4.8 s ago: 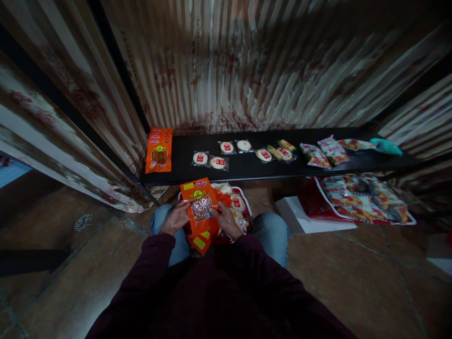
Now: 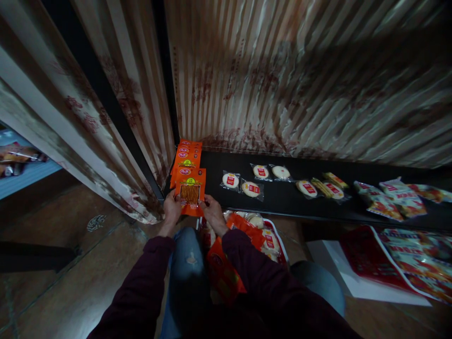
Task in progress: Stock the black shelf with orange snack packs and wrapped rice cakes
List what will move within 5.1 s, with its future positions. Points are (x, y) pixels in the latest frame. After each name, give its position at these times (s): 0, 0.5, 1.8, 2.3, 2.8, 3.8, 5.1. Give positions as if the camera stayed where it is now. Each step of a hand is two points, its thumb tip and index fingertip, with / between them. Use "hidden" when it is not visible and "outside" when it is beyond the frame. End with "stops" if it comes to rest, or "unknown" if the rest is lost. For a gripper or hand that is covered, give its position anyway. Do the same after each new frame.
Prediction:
orange snack pack: (190, 191) (186, 182) (185, 179) (185, 178) (185, 176) (184, 177) (186, 183)
orange snack pack: (242, 234) hidden hidden hidden hidden hidden (236, 244)
right hand: (200, 201)/(198, 197) (197, 192)/(194, 188) (195, 189)/(197, 182) (194, 188)/(194, 178) (193, 186)/(193, 175) (191, 179)/(190, 171) (250, 262)/(245, 247)

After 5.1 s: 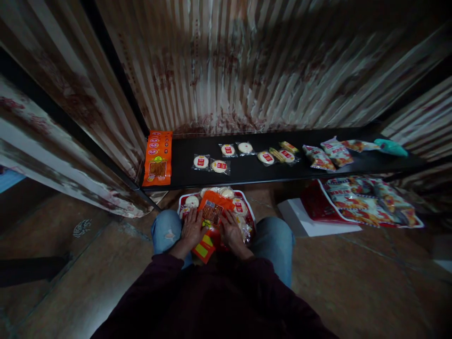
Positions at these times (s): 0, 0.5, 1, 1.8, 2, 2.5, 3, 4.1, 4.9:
orange snack pack: (210, 214) (209, 214) (207, 217) (204, 236) (206, 234) (211, 223) (210, 223) (211, 212) (196, 215)
left hand: (206, 227)/(202, 212) (197, 219)/(198, 210) (198, 219)/(197, 214) (198, 221)/(205, 216) (201, 216)/(206, 210) (198, 213)/(200, 208) (195, 212)/(197, 203) (199, 215)/(198, 206) (197, 215)/(200, 213)
right hand: (222, 224)/(217, 215) (219, 227)/(216, 217) (220, 226)/(218, 214) (216, 226)/(214, 206) (215, 223)/(214, 209) (225, 216)/(223, 218) (223, 219)/(221, 219) unknown

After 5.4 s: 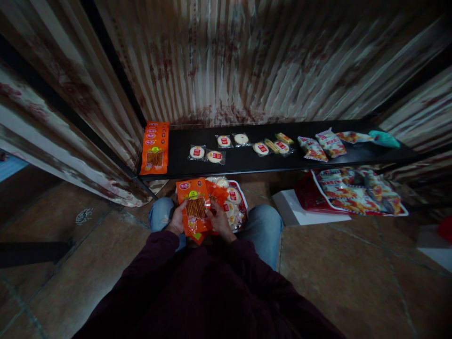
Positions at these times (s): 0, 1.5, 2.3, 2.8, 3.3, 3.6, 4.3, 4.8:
orange snack pack: (195, 205) (190, 191) (172, 175) (163, 165) (156, 158) (154, 155) stops
left hand: (189, 200)/(198, 202) (186, 198)/(186, 194) (170, 184)/(168, 180) (158, 172)/(157, 170) (148, 166)/(146, 160) (148, 163)/(146, 156) (156, 159)/(152, 153) (159, 160)/(153, 152)
right hand: (207, 210)/(207, 201) (203, 199)/(201, 195) (185, 184)/(184, 179) (176, 173)/(175, 168) (170, 165)/(168, 160) (168, 162)/(166, 157) (167, 162)/(168, 153) (167, 163)/(165, 156)

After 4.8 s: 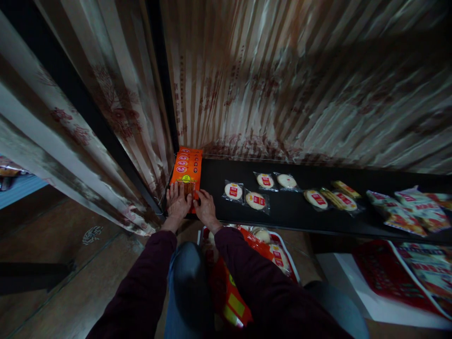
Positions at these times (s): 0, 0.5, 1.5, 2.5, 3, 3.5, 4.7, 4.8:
orange snack pack: hidden hidden (244, 268) (235, 273) (233, 290) (240, 281) (240, 269) (240, 271)
left hand: (188, 195)/(182, 184) (197, 203)/(196, 193) (229, 277)/(226, 254) (223, 259)/(229, 256) (236, 268)/(241, 270) (228, 255)/(225, 246) (226, 262)/(226, 253) (225, 261)/(226, 252)
right hand: (196, 201)/(194, 191) (204, 213)/(198, 207) (247, 283)/(238, 274) (258, 288)/(253, 267) (253, 283)/(249, 275) (262, 284)/(259, 287) (260, 286)/(253, 276) (259, 287)/(252, 276)

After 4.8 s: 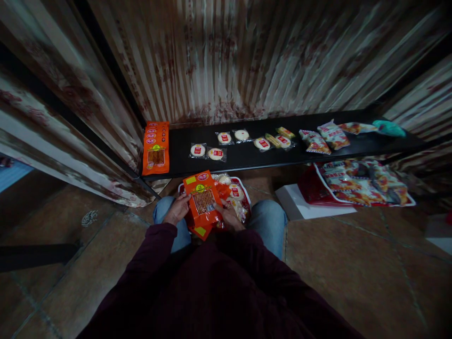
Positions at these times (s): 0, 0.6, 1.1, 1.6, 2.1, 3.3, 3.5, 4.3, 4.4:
orange snack pack: (203, 199) (208, 192) (194, 192) (193, 196) (194, 201) (197, 189) (195, 187) (178, 169) (173, 166)
left hand: (193, 196)/(194, 192) (191, 197)/(193, 189) (191, 194)/(197, 193) (191, 196)/(193, 199) (190, 196)/(195, 199) (195, 198)/(196, 194) (192, 196)/(194, 192) (172, 176)/(172, 176) (168, 174)/(168, 174)
right hand: (214, 203)/(213, 202) (219, 199)/(217, 196) (201, 207)/(196, 199) (192, 214)/(189, 203) (208, 203)/(209, 194) (208, 195)/(207, 194) (206, 192)/(206, 193) (188, 175)/(187, 176) (184, 173)/(183, 174)

